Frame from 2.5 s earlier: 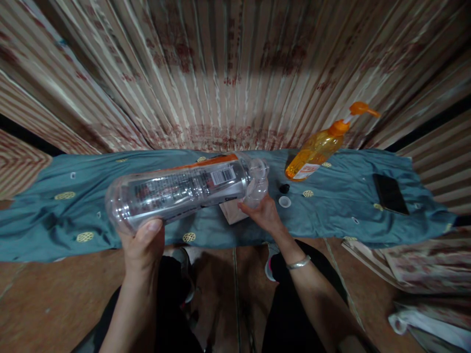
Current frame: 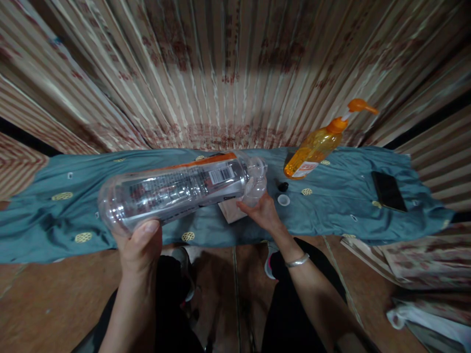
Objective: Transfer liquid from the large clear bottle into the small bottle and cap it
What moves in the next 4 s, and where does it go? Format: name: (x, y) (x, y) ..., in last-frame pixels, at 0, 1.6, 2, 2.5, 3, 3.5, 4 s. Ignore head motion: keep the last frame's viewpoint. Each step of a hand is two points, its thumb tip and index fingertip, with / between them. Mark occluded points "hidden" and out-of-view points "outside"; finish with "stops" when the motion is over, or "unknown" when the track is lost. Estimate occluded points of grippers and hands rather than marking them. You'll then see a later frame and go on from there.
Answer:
left hand: (165, 221)/(121, 174) (163, 219)/(106, 166) (163, 218)/(103, 168) (165, 219)/(105, 168) (166, 217)/(101, 164) stops

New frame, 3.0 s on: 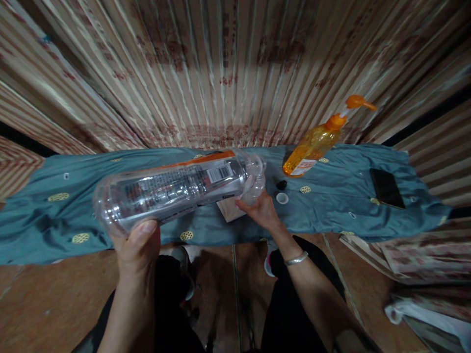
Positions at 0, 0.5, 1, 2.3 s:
left hand: (161, 216)/(94, 163) (161, 218)/(93, 167) (162, 218)/(92, 166) (160, 218)/(110, 170)

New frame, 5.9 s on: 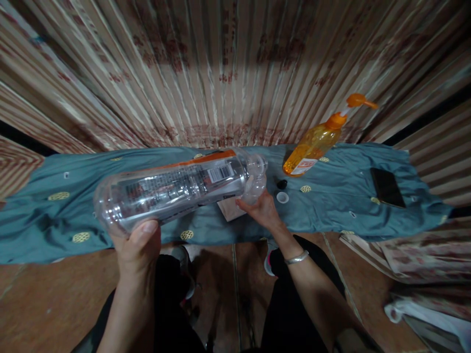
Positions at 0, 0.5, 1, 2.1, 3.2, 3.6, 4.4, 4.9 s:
left hand: (161, 218)/(102, 166) (162, 216)/(108, 167) (167, 216)/(103, 161) (168, 215)/(96, 155) (166, 215)/(108, 163) (160, 215)/(101, 165) (160, 216)/(112, 169) (162, 216)/(108, 164)

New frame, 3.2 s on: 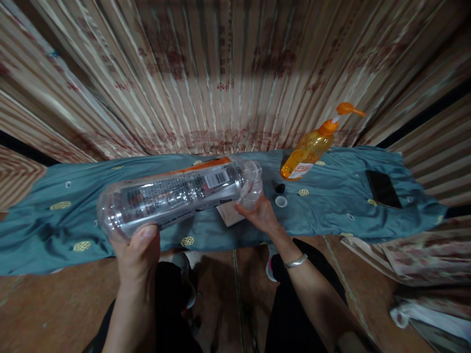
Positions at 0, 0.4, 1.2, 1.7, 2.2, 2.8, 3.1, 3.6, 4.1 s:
left hand: (166, 223)/(112, 174) (161, 223)/(105, 175) (161, 224)/(115, 179) (163, 223)/(111, 174) (169, 222)/(111, 168) (169, 222)/(104, 168) (168, 222)/(109, 171) (165, 222)/(109, 173) (171, 225)/(117, 171)

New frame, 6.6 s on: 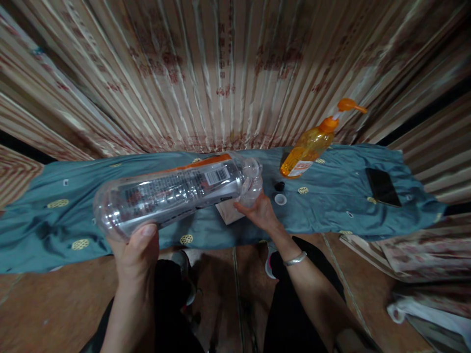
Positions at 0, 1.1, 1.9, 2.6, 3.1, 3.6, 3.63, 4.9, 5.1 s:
large clear plastic bottle with silver and orange label: (173, 191) (173, 191) (173, 191) (173, 191) (173, 191) (175, 190) (175, 190) (184, 189) (183, 190)
left hand: (165, 221)/(97, 166) (165, 223)/(110, 172) (168, 222)/(107, 168) (164, 222)/(112, 174) (162, 221)/(110, 173) (167, 217)/(110, 171) (167, 216)/(110, 171) (163, 213)/(138, 181) (160, 215)/(133, 183)

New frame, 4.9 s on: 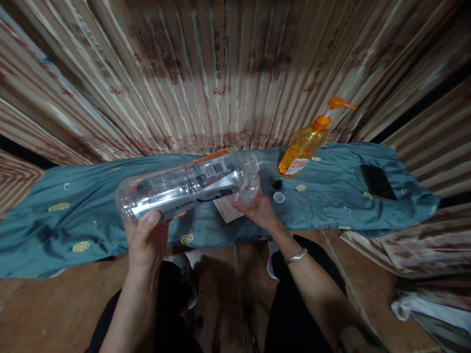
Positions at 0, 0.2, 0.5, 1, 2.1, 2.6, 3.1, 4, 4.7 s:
large clear plastic bottle with silver and orange label: (184, 185) (183, 186) (183, 187) (181, 188) (178, 189) (176, 190) stops
left hand: (164, 207)/(140, 178) (161, 209)/(135, 180) (162, 210)/(133, 178) (158, 211)/(130, 177) (154, 212)/(109, 169) (158, 213)/(112, 170) (158, 213)/(120, 176) (160, 214)/(117, 174) (159, 217)/(132, 184)

